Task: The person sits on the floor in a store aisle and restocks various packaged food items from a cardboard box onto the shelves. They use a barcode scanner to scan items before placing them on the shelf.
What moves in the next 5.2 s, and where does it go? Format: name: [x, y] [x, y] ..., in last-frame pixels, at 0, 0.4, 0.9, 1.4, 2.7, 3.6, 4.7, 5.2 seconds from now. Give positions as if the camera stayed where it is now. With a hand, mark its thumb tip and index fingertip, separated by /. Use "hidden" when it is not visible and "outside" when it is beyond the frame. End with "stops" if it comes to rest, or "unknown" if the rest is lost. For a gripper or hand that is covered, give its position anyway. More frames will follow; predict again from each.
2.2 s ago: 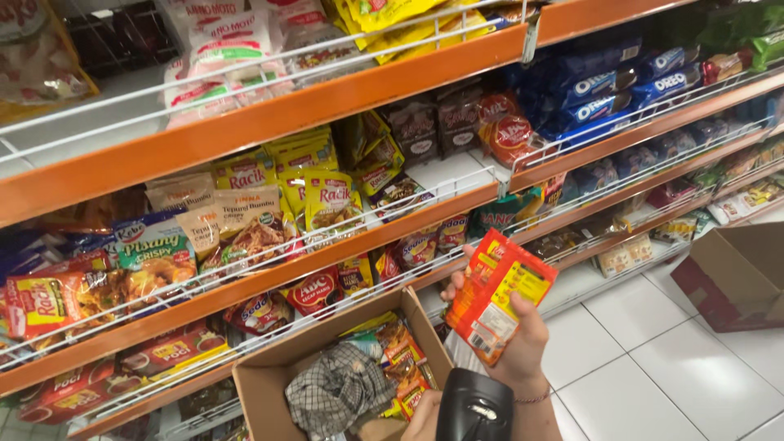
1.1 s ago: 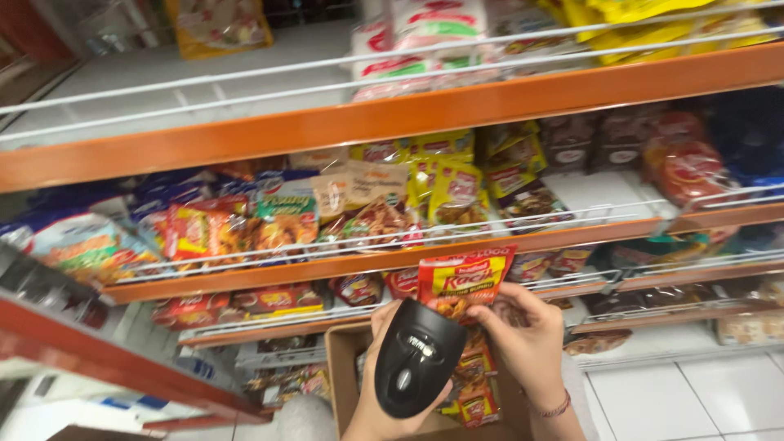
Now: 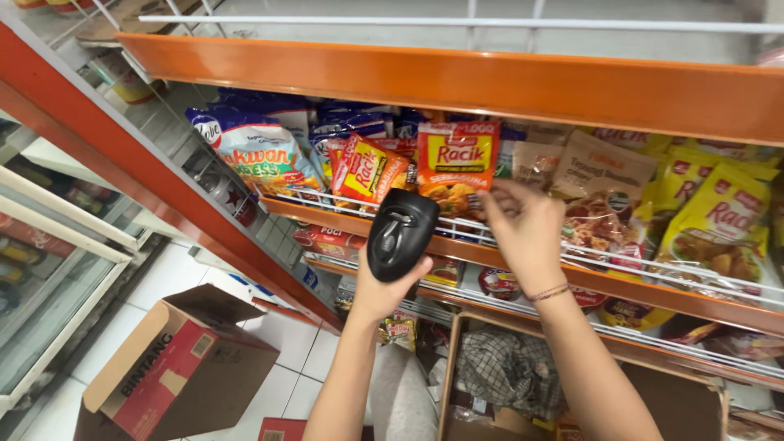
black barcode scanner: [401, 234] [420, 229] [419, 313] outside outside outside outside [438, 375]
red-orange Racik seasoning packet: hidden hidden hidden [571, 399] [555, 415] outside [559, 418] [494, 321]
left hand: [431, 263]/[418, 242] [443, 257]/[425, 213] [450, 343]/[439, 314] outside outside outside outside [462, 408]/[452, 344]
right hand: [481, 193]/[489, 183] [482, 195]/[488, 179] [502, 262]/[510, 252] outside/[522, 418] [575, 440]/[588, 438] outside [607, 440]/[580, 374] [502, 334]/[504, 323]

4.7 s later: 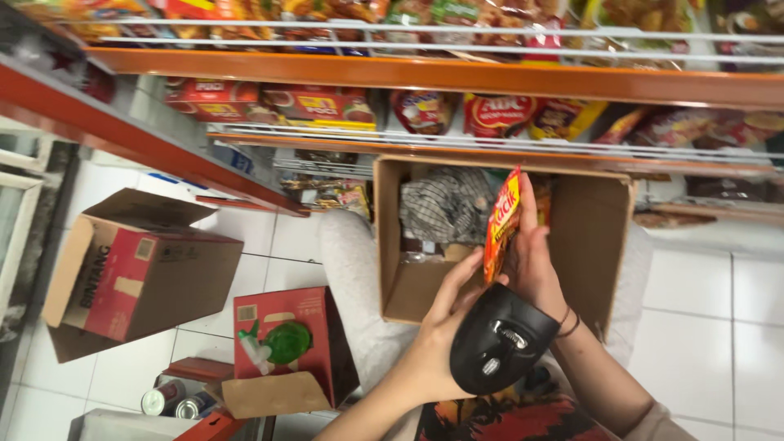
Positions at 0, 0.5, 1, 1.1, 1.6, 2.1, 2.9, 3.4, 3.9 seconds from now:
black barcode scanner: [500, 341] [343, 205] [176, 17] [177, 12] [215, 17] [223, 31] [286, 124] [439, 247] [431, 260]
red-orange Racik seasoning packet: [502, 227] [412, 136] outside outside outside outside outside outside hidden
left hand: [508, 369]/[501, 284] [382, 236]/[347, 163] [230, 78]/[194, 14] [227, 72]/[200, 13] [248, 75]/[209, 6] [242, 86]/[234, 13] [314, 158]/[257, 76] [457, 283]/[455, 258] [453, 288]/[448, 270]
right hand: [547, 229]/[523, 178] [428, 153]/[429, 140] outside outside outside outside [367, 134]/[354, 113] [473, 262]/[472, 249] [517, 224]/[515, 193]

